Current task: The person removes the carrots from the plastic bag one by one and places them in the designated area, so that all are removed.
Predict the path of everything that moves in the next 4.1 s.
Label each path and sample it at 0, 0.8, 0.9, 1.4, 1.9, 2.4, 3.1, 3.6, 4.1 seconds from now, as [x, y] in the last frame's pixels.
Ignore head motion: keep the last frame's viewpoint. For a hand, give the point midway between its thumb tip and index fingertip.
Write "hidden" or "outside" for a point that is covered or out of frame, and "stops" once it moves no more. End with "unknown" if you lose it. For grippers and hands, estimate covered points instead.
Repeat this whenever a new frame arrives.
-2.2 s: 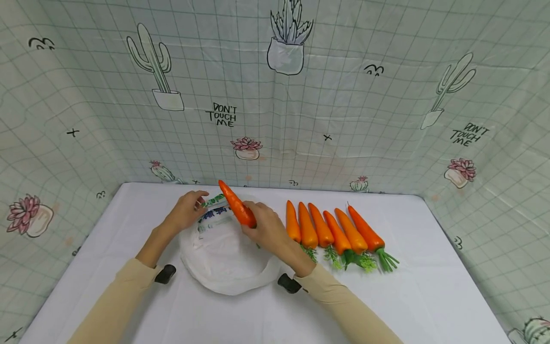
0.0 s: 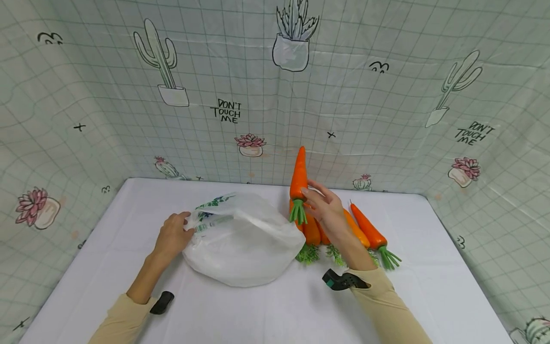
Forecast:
orange carrot with green stalks: [299, 180] [301, 180] [304, 181] [320, 185] [340, 188] [358, 192] [373, 197] [384, 203] [388, 207]
left hand: [195, 222] [223, 214] [228, 212] [250, 211] [257, 217] [258, 230] [278, 233] [273, 237] [272, 240]
right hand: [307, 185] [308, 186] [309, 187] [325, 191] [345, 195] [362, 200] [377, 205] [387, 209] [391, 213]

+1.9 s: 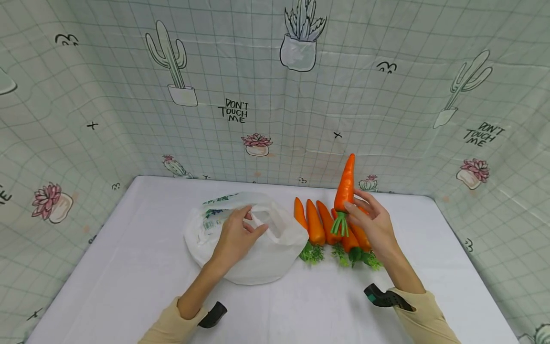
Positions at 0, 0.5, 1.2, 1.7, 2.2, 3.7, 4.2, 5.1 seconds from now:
orange carrot with green stalks: [345, 188] [364, 192] [380, 198] [390, 204] [394, 207] [398, 226] [391, 228] [391, 232]
left hand: [262, 216] [264, 228] [283, 232] [279, 236] [277, 239] [285, 223] [289, 222] [260, 218]
right hand: [351, 195] [368, 200] [383, 206] [393, 210] [397, 214] [405, 229] [397, 234] [412, 224]

